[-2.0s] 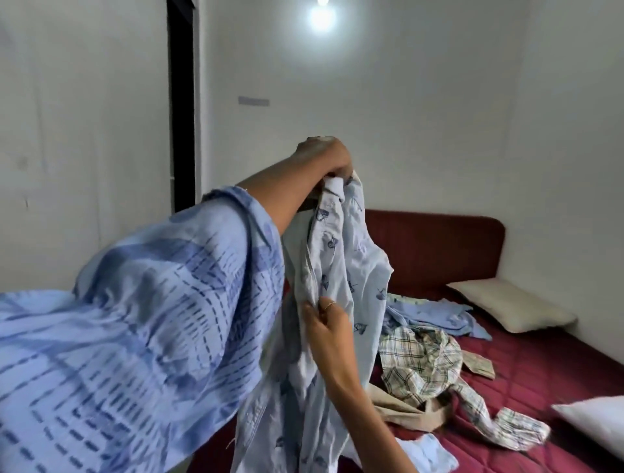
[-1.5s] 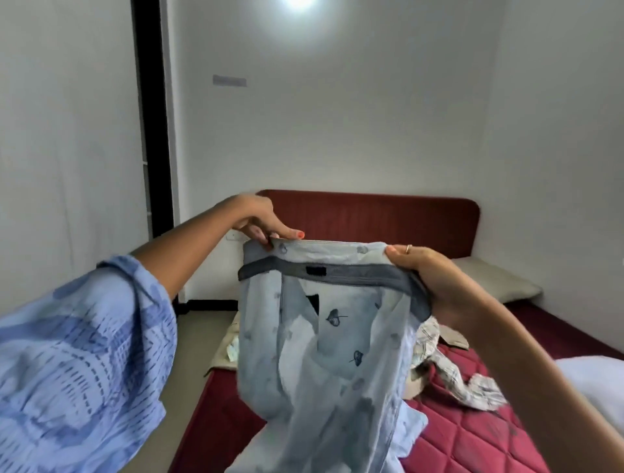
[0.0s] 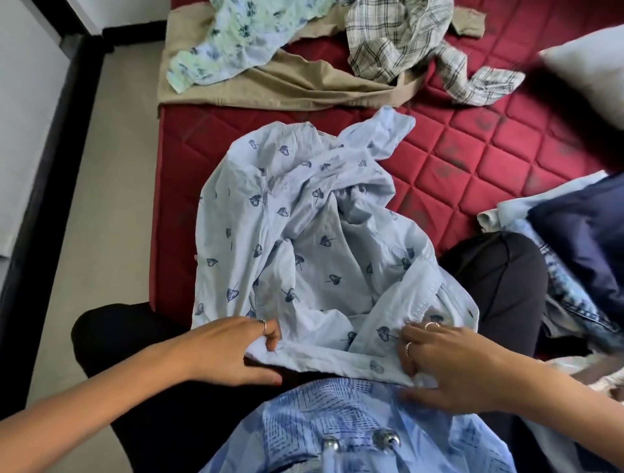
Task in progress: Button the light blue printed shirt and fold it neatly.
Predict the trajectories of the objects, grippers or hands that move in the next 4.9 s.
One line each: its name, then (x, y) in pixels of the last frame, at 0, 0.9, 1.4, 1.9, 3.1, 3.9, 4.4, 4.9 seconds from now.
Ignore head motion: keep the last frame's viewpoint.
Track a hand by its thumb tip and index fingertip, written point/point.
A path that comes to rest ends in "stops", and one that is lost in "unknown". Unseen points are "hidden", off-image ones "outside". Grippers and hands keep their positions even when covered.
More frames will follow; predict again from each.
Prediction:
light blue leaf-print shirt: (317, 263) (318, 197) outside hidden hidden (248, 114) (278, 195) (280, 198)
left hand: (284, 376)/(275, 347) (166, 103)/(176, 94) unknown
right hand: (396, 389)/(409, 370) (403, 65)/(412, 81) unknown

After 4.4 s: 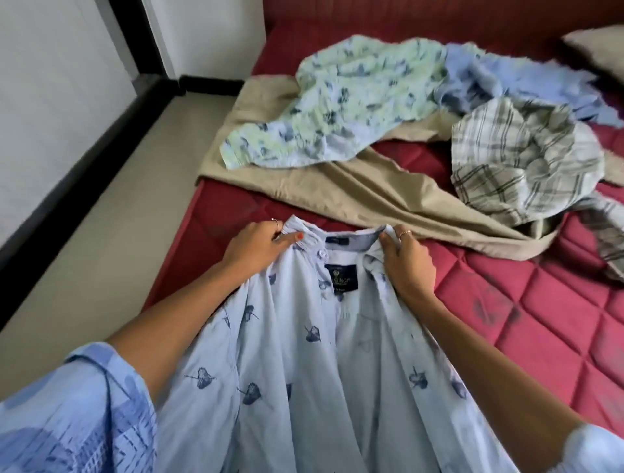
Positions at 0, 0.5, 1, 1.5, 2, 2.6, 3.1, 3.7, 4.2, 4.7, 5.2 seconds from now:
light blue leaf-print shirt: (327, 366) (332, 387) (339, 402) (336, 408) (335, 421) (326, 434) (327, 432) (326, 434) (328, 441) (331, 467) (343, 463)
left hand: (307, 231)/(272, 247) (319, 264)/(317, 261) (323, 301)/(328, 295) (326, 296)/(334, 296) (342, 317)/(351, 310) (336, 326)/(346, 316) (332, 327)/(341, 318) (334, 321)/(337, 317) (337, 320)/(337, 317) (337, 389)/(336, 353) (318, 390)/(335, 379)
right hand: (384, 230)/(388, 234) (396, 278)/(407, 278) (397, 308)/(406, 330) (400, 301)/(401, 308) (355, 315)/(361, 325) (356, 328)/(346, 330) (344, 328)/(344, 329) (348, 332)/(347, 328) (355, 330)/(358, 329) (350, 409)/(361, 393) (404, 392)/(407, 404)

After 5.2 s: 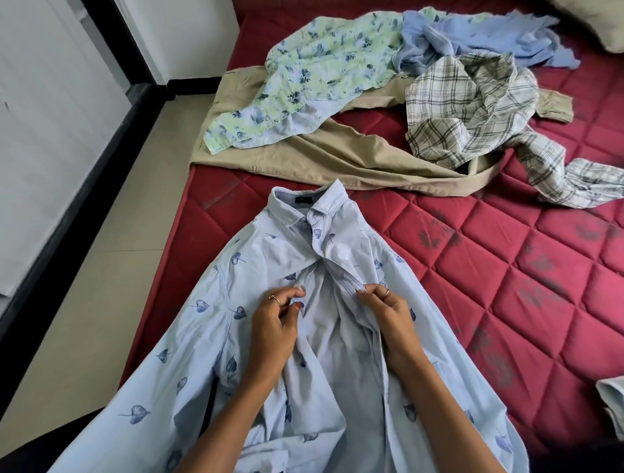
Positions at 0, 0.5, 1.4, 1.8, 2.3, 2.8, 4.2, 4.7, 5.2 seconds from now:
light blue leaf-print shirt: (312, 346) (318, 344) (321, 353) (321, 353) (316, 350) (315, 350) (314, 405) (314, 423) (318, 407)
left hand: (293, 304)/(304, 293) (310, 293)/(313, 289) (325, 306)/(333, 307) (320, 305)/(328, 300) (324, 309)/(329, 302) (324, 299)/(328, 301) (313, 372)/(311, 349) (301, 381)/(308, 372) (339, 417)/(340, 389)
right hand: (355, 295)/(355, 299) (355, 292)/(353, 299) (336, 305)/(338, 311) (331, 309)/(330, 314) (334, 306)/(334, 311) (330, 312)/(332, 311) (366, 354)/(367, 363) (368, 366)/(366, 379) (368, 368)/(367, 377)

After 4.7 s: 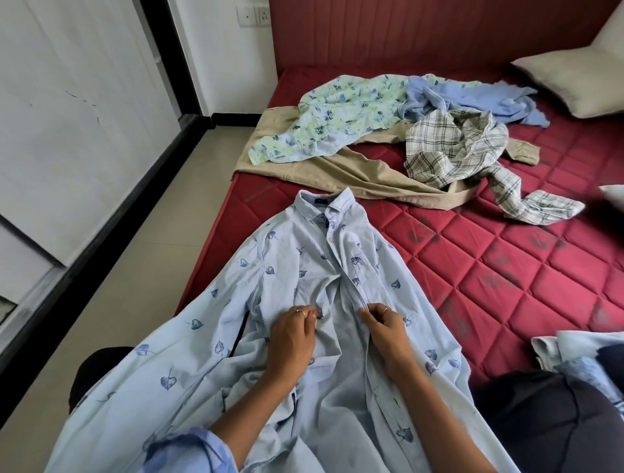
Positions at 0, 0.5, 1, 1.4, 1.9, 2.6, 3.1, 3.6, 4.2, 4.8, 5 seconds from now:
light blue leaf-print shirt: (317, 346) (321, 338) (314, 328) (319, 326) (324, 323) (316, 334) (312, 334) (311, 330) stops
left hand: (311, 312)/(315, 314) (336, 348)/(338, 329) (279, 322)/(298, 299) (299, 317)/(310, 308) (308, 309)/(317, 308) (334, 299)/(338, 298) (329, 302)/(330, 302) (330, 306)/(333, 302) (338, 310)/(337, 312) (342, 298)/(344, 297) (353, 290)/(353, 289)
right hand: (360, 310)/(358, 319) (360, 312)/(359, 319) (362, 311)/(359, 316) (361, 309)/(360, 319) (357, 313)/(358, 321) (340, 300)/(343, 306) (343, 293)/(340, 311) (340, 303)/(337, 308) (338, 312)/(339, 315) (348, 296)/(344, 301) (356, 292)/(353, 294)

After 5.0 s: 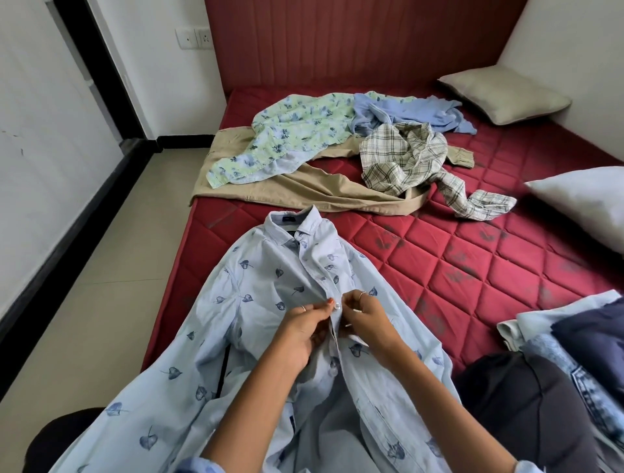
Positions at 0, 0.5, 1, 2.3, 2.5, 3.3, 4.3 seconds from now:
light blue leaf-print shirt: (302, 351) (306, 365) (306, 378) (312, 383) stops
left hand: (337, 306)/(337, 305) (332, 303)/(330, 307) (346, 376)/(342, 366) (348, 374)/(349, 369) (342, 376)/(345, 375) (345, 383)/(354, 387) (337, 395)/(347, 397)
right hand: (340, 307)/(337, 310) (355, 369)/(354, 366) (357, 376)/(355, 383) (363, 369)/(361, 369) (362, 377)/(356, 367) (354, 385)/(360, 393) (351, 394)/(351, 398)

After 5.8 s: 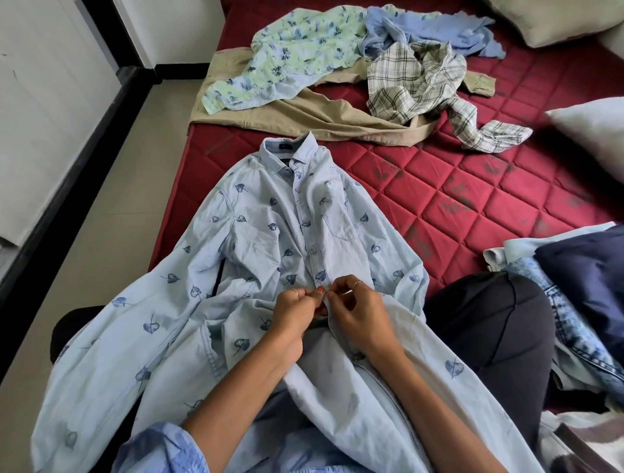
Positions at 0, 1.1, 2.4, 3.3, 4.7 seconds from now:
light blue leaf-print shirt: (297, 307) (299, 300) (293, 287) stops
left hand: (321, 293)/(326, 300) (329, 234)/(328, 246) (291, 308)/(296, 304) (333, 313)/(337, 307) (333, 301)/(339, 294)
right hand: (330, 293)/(329, 294) (357, 281)/(356, 285) (355, 287)/(354, 287) (338, 307)/(340, 311) (340, 304)/(335, 304)

